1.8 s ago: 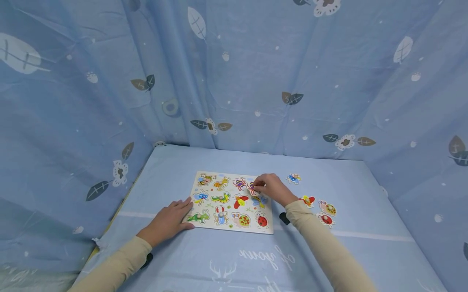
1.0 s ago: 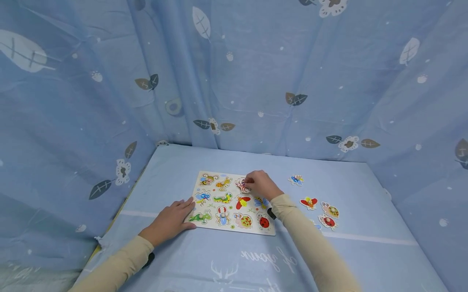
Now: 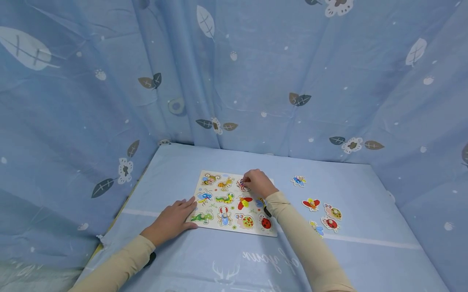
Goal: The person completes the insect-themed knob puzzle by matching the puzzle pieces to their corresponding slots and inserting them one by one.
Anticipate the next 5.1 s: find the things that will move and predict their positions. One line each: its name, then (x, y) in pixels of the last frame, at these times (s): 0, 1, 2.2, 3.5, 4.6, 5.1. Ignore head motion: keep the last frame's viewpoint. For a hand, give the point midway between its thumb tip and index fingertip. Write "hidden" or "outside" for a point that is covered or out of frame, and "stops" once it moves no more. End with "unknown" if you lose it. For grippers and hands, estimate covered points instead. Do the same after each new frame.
red-winged firefly puzzle piece: (312, 204) (312, 204) (310, 203) (308, 204) (281, 201) (266, 200)
right hand: (240, 185) (241, 185) (304, 205) (305, 206) (279, 202) (266, 201)

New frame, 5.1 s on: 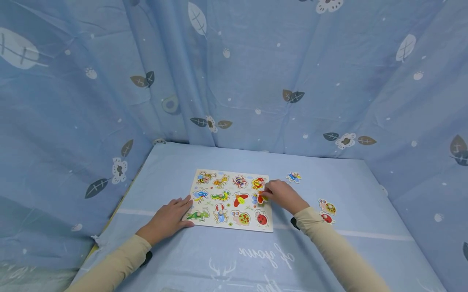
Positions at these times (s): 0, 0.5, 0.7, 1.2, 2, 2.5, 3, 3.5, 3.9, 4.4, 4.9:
red-winged firefly puzzle piece: (261, 197) (248, 199) (244, 200) (239, 200) stops
small blue fly puzzle piece: (294, 177) (294, 177) (294, 177) (294, 177) (294, 177) (294, 177) (293, 177) (293, 177) (292, 177) (291, 179) (279, 183)
right hand: (261, 198) (249, 199) (245, 200) (240, 200) (237, 200) (243, 197) (283, 177) (292, 176) (293, 177) (292, 181) (278, 183)

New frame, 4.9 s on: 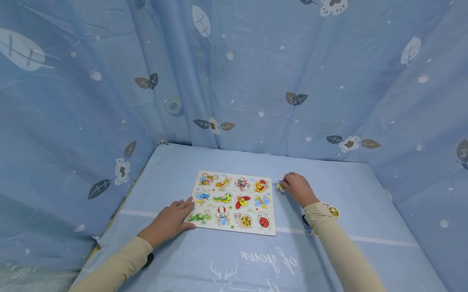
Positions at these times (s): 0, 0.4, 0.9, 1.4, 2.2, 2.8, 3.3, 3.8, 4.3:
small blue fly puzzle piece: (282, 186) (264, 185) (242, 188) (227, 193) (209, 197) (202, 196) stops
right hand: (280, 185) (263, 186) (240, 190) (225, 194) (207, 196) (199, 196) (196, 196) (198, 197) (209, 200)

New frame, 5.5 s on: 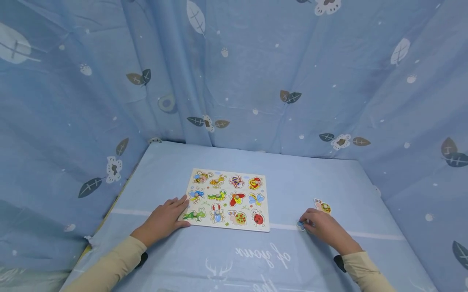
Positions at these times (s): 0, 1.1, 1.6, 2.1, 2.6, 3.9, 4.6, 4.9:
blue-winged yellow insect puzzle piece: (303, 224) (288, 216) (274, 208) (261, 202) (255, 200) stops
right hand: (300, 227) (288, 217) (274, 210) (264, 206) (258, 203) (256, 203) (322, 209) (326, 212)

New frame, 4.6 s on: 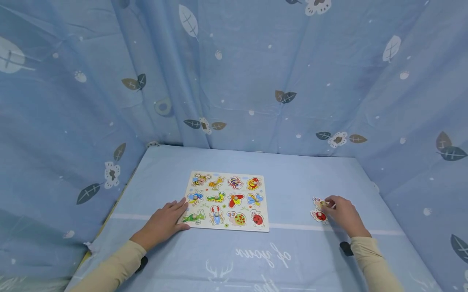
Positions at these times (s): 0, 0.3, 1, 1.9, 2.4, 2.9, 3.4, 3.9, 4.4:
snail puzzle piece: (321, 204) (321, 205) (319, 204) (300, 201) (281, 203) (263, 208) (252, 211) (242, 216) (235, 218)
right hand: (321, 207) (325, 210) (321, 205) (301, 203) (282, 204) (264, 208) (253, 211) (242, 216) (235, 220)

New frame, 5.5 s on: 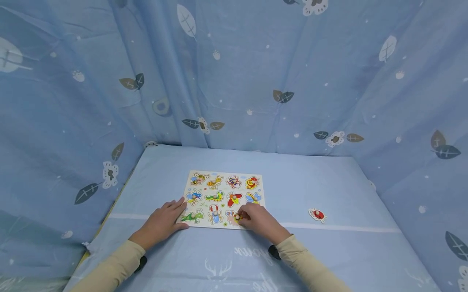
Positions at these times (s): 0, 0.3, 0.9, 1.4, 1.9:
right hand: (237, 220) (266, 211) (312, 216) (313, 217) unknown

